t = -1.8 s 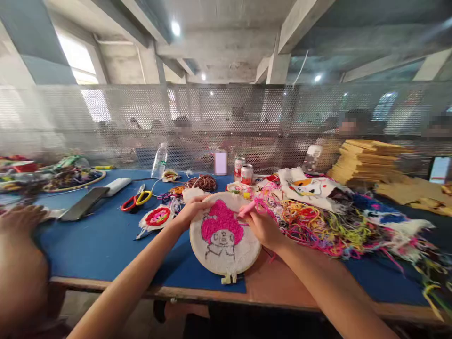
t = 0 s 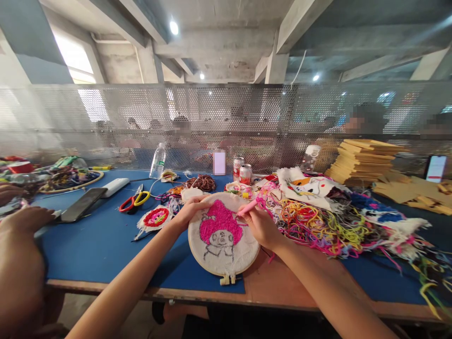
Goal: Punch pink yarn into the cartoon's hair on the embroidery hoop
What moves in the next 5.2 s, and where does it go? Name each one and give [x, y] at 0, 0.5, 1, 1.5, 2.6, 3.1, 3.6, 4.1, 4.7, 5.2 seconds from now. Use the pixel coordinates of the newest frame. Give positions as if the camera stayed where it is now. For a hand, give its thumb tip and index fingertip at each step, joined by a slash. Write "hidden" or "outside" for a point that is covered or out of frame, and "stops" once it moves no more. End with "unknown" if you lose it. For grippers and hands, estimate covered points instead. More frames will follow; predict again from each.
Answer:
pink punch needle threaded with pink yarn: [247, 208] [248, 209] [243, 212] [244, 209] [241, 213] [243, 215] [234, 229] [240, 214] stops
right hand: [243, 213]/[239, 214] [244, 214]/[239, 214] [240, 218]/[235, 219] [240, 214]/[235, 215] [236, 218]/[233, 220] [237, 219]/[234, 219] [233, 223]/[229, 222] [235, 219]/[233, 220] stops

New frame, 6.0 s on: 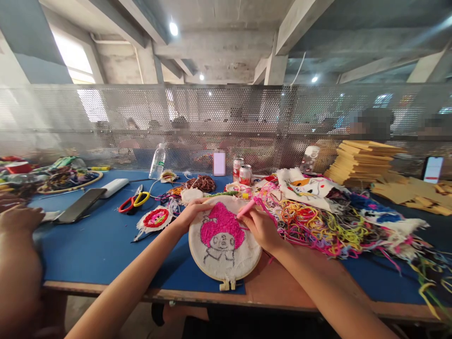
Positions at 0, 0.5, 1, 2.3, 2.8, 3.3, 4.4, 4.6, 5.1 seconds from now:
pink punch needle threaded with pink yarn: [246, 209] [249, 206] [249, 207] [246, 208] [246, 209] [243, 216] [247, 213] [246, 218] [249, 211]
right hand: [240, 215]/[239, 214] [244, 213]/[241, 213] [244, 213]/[240, 214] [241, 214]/[239, 216] [241, 214]/[238, 215] [237, 221]/[235, 221] [239, 218]/[238, 218] [238, 220]/[234, 222] [242, 216]/[239, 216]

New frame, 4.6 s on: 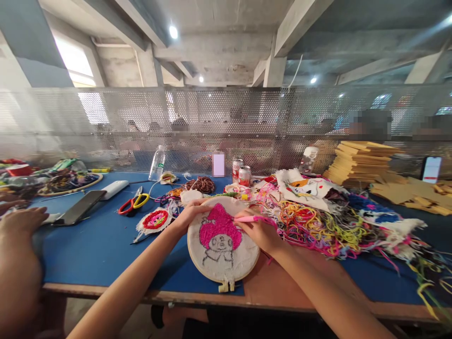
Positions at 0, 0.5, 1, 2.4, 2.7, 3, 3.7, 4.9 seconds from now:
pink punch needle threaded with pink yarn: [245, 219] [247, 212] [250, 211] [249, 212] [244, 220] [245, 217] [251, 211] [250, 211]
left hand: [215, 208]/[221, 201] [216, 209]/[221, 202] [215, 208]/[221, 201] [66, 215]/[57, 210] [221, 209]/[226, 201] [215, 209]/[221, 201] stops
right hand: [236, 221]/[233, 223] [240, 217]/[238, 217] [242, 216]/[240, 215] [241, 217]/[238, 217] [237, 222]/[233, 223] [236, 220]/[232, 219] [243, 216]/[241, 218] [240, 217]/[240, 217]

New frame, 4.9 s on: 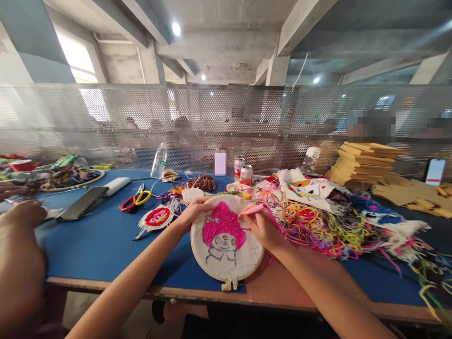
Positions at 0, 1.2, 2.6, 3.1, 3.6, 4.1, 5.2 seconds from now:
pink punch needle threaded with pink yarn: [252, 210] [248, 212] [247, 212] [241, 226] [253, 211] [254, 210] [248, 212]
left hand: [218, 208]/[223, 200] [218, 208]/[224, 201] [210, 196]/[214, 195] [50, 185]/[58, 195] [56, 188]/[59, 198] [38, 177]/[60, 191] [218, 209]/[222, 202]
right hand: [243, 215]/[243, 215] [238, 217]/[240, 220] [238, 217]/[242, 222] [236, 222]/[238, 229] [243, 216]/[242, 219] [246, 216]/[243, 219] [240, 217]/[241, 221]

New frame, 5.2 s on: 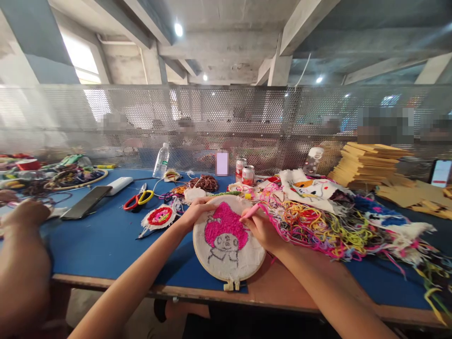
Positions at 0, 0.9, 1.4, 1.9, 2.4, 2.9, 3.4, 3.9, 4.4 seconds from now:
pink punch needle threaded with pink yarn: [250, 212] [257, 209] [247, 216] [249, 215] [256, 210] [249, 221] [257, 208] [254, 210] [245, 227]
right hand: [242, 217]/[243, 221] [249, 215]/[247, 220] [242, 221]/[244, 225] [242, 220]/[243, 224] [248, 217]/[246, 219] [239, 225]/[242, 229] [250, 216]/[247, 220] [246, 218]/[245, 221] [235, 230]/[241, 232]

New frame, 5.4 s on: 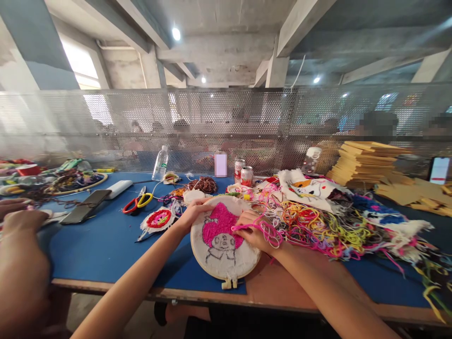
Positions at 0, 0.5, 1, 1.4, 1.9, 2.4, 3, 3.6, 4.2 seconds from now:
embroidery hoop with pink-haired cartoon: [226, 237] [227, 237] [227, 237] [227, 237] [227, 237] [226, 236] [226, 236] [227, 236] [229, 254]
pink punch needle threaded with pink yarn: [241, 227] [245, 210] [247, 211] [249, 211] [245, 212] [243, 222] [249, 208] [254, 206] [237, 210]
left hand: [216, 208]/[222, 201] [216, 208]/[221, 201] [216, 207]/[222, 199] [216, 208]/[222, 200] [216, 208]/[222, 200] [216, 208]/[221, 199] [214, 207]/[222, 199] [214, 208]/[221, 202] [219, 219]/[216, 224]
right hand: [233, 230]/[235, 232] [239, 221]/[238, 223] unknown

